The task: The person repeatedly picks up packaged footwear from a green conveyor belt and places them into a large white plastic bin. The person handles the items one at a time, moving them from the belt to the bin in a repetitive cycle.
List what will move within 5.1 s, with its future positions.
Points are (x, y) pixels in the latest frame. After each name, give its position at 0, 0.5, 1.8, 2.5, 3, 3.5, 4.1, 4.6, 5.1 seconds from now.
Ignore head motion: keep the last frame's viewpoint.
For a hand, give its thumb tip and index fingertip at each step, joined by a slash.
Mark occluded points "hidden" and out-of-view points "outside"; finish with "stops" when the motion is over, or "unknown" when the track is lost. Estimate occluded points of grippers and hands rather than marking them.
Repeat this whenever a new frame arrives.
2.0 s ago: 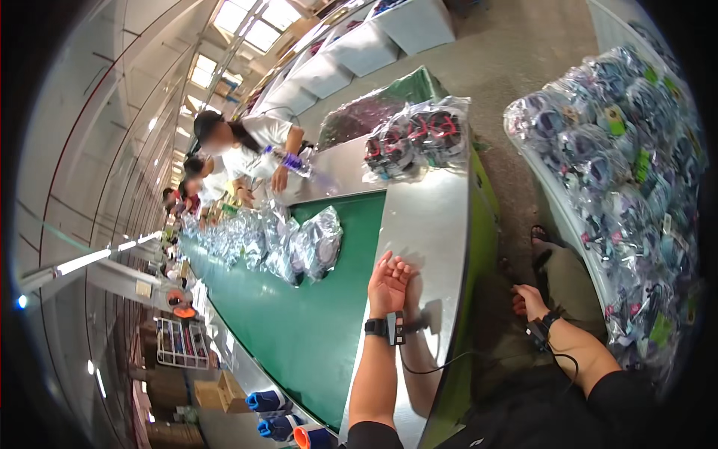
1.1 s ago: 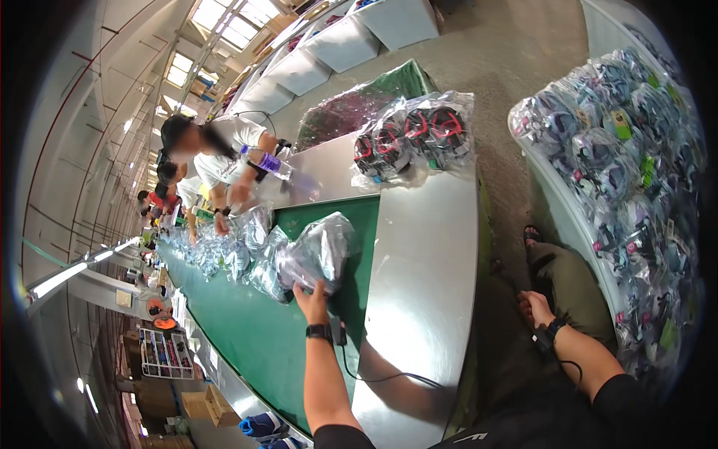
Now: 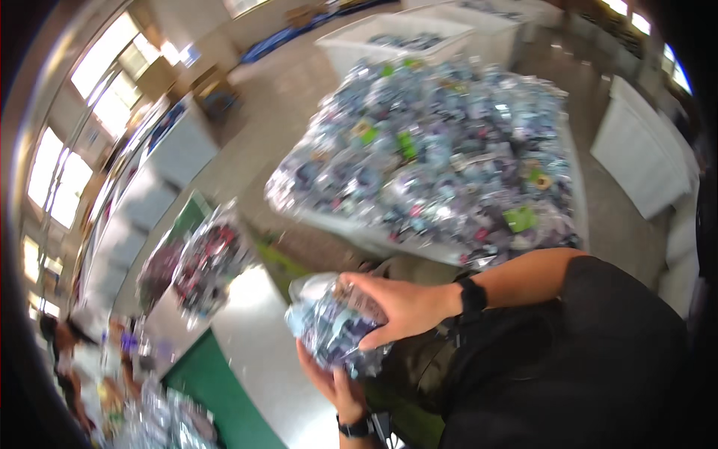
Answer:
clear bag of light blue shoes: (339, 323) (519, 134) hidden hidden hidden hidden hidden hidden hidden
clear bag of light blue shoes: (185, 421) (185, 421) (185, 421) (210, 422) (219, 396) (252, 374) (283, 332) (500, 142) (491, 168)
left hand: (334, 367)/(302, 337) (333, 363)/(332, 342) (229, 420)/(229, 413) (243, 422)/(241, 408) (219, 410)/(223, 372) (232, 403)/(232, 372) (238, 388)/(257, 358) (240, 383)/(253, 358) (241, 382)/(254, 358)
right hand: (366, 342)/(345, 277) (550, 116)/(536, 117) (177, 376)/(189, 369) (209, 407)/(210, 395) (227, 381)/(193, 378) (254, 368)/(225, 339) (290, 281)/(282, 245) (519, 127)/(518, 121) (488, 149)/(492, 138)

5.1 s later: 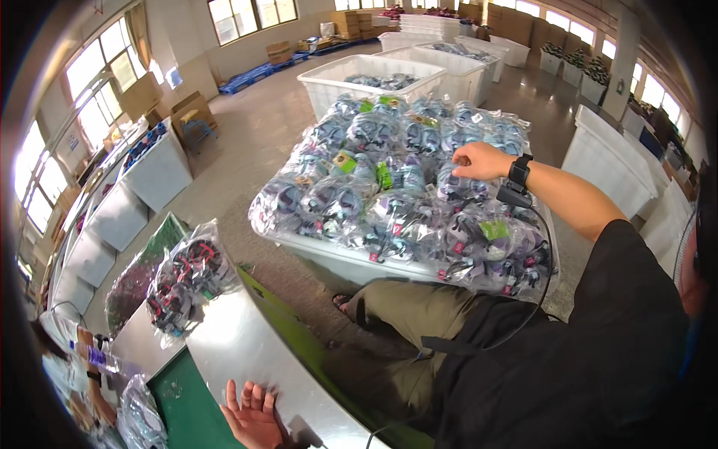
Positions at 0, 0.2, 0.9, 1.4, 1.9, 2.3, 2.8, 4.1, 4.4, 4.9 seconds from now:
clear bag of light blue shoes: (141, 413) (141, 413) (141, 413) (141, 413) (156, 414) (181, 437) (212, 416) (363, 132) (412, 168) hidden
left hand: (219, 406)/(231, 381) (218, 406)/(230, 382) (207, 410)/(212, 387) (209, 431)/(206, 415) (215, 434)/(214, 421) outside/(198, 414) (203, 431)/(200, 396) (211, 409)/(224, 383) stops
right hand: (456, 173)/(458, 165) (400, 178)/(400, 171) (162, 373)/(171, 366) (151, 390)/(151, 362) (151, 392)/(157, 383) (185, 398)/(158, 405) (243, 398)/(198, 420) (384, 101)/(378, 109) (433, 158)/(445, 161) (324, 191)/(329, 186)

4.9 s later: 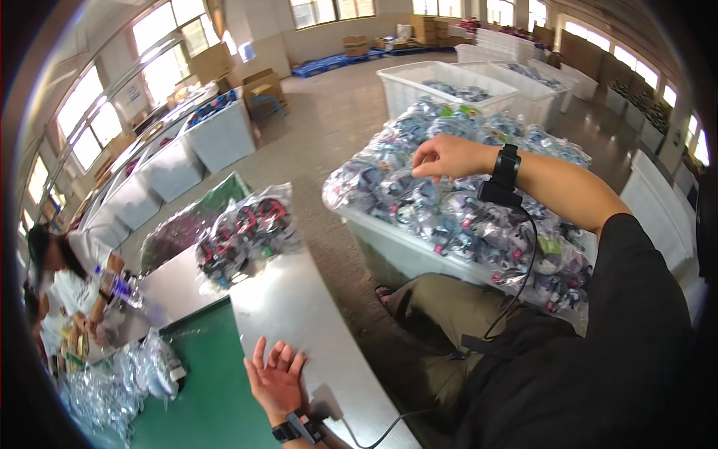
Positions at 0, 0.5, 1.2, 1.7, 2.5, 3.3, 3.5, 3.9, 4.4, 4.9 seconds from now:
clear bag of light blue shoes: (157, 365) (157, 365) (188, 345) (192, 345) (231, 349) (261, 339) (290, 334) (341, 281) (447, 142) hidden
left hand: (243, 360)/(262, 340) (242, 355)/(257, 334) (229, 383)/(232, 366) (230, 383)/(233, 368) (207, 396)/(211, 359) (213, 384)/(227, 344) (230, 363)/(258, 333) (243, 360)/(274, 334) (243, 356)/(269, 337) (249, 355)/(272, 335)
right hand: (418, 175)/(420, 172) (229, 299)/(240, 293) (172, 352)/(181, 343) (172, 348)/(181, 341) (244, 337)/(224, 346) (255, 354)/(238, 305) (272, 340)/(272, 294) (350, 245)/(345, 229) (459, 133)/(469, 138) (349, 145)/(352, 141)

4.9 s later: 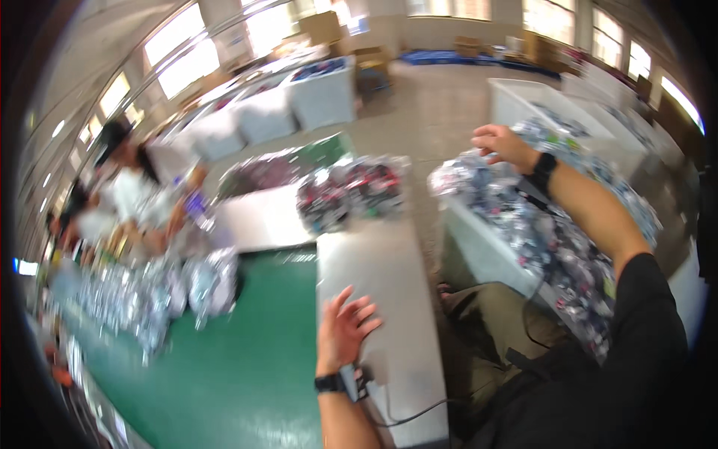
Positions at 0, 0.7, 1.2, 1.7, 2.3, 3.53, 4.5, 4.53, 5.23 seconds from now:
clear bag of light blue shoes: (212, 284) (212, 284) (241, 291) (343, 298) (399, 282) (496, 152) stops
left hand: (325, 301)/(352, 289) (286, 318)/(299, 302) (268, 337)/(283, 315) (286, 317)/(303, 290) (304, 308)/(335, 286) (307, 308)/(331, 293) (306, 311)/(314, 295) (304, 313)/(311, 296) (308, 317)/(310, 303)
right hand: (476, 139)/(476, 137) (235, 265)/(259, 256) (247, 278)/(244, 253) (386, 302)/(364, 283) (421, 260)/(405, 238) (495, 161)/(495, 153) (439, 346)/(442, 354) (438, 345)/(442, 354) (452, 345)/(448, 349)

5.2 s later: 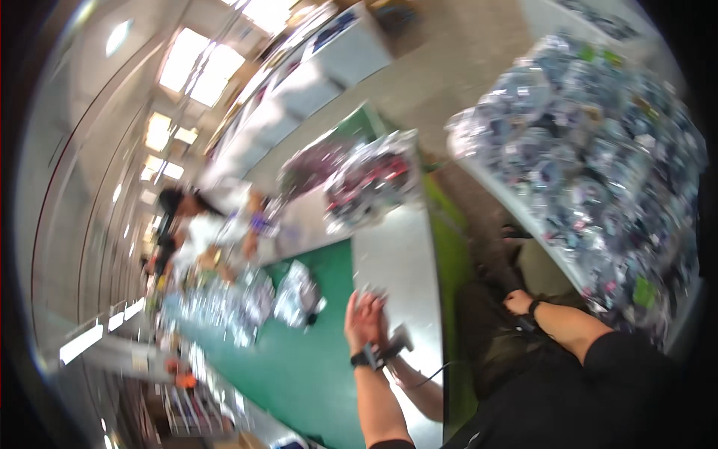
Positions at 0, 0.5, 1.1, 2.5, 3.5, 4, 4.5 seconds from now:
clear bag of light blue shoes: (297, 295) (303, 299) (334, 303) (464, 331) (574, 45) (569, 44) hidden
left hand: (351, 305)/(355, 291) (290, 312)/(284, 315) (333, 326)/(315, 320) (401, 337)/(407, 279) (391, 304)/(388, 299) (398, 301)/(399, 295) (380, 326)/(388, 320)
right hand: (505, 302)/(503, 304) (510, 304)/(509, 307) (511, 301)/(510, 304) (433, 283)/(459, 283) (590, 32)/(595, 45) (582, 25)/(587, 30) (374, 228)/(384, 234)

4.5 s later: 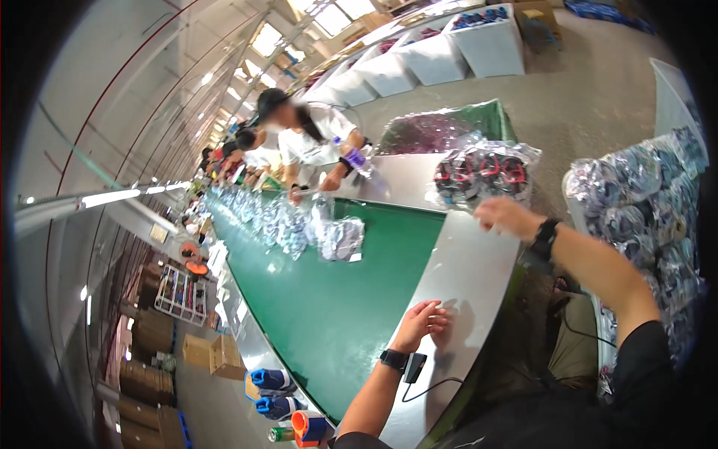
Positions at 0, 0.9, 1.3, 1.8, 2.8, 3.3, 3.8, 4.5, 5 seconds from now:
clear bag of light blue shoes with green tag: (340, 238) (345, 239) (361, 247) (371, 261) (448, 335) (455, 341) (459, 344) (515, 355) (659, 162)
left hand: (433, 305)/(441, 302) (355, 244)/(338, 238) (386, 264)/(374, 259) (351, 265)/(363, 263) (428, 348)/(413, 331) (426, 353)/(411, 333) (432, 357)/(420, 333) (455, 350)/(460, 328) (440, 337)/(437, 325)
right hand: (480, 214)/(484, 224) (458, 259)/(463, 262) (459, 257)/(463, 260) (457, 256)/(460, 260) (461, 320)/(466, 312) (482, 333)/(474, 326) (478, 331)/(473, 328) (529, 351)/(524, 339) (676, 158)/(671, 162)

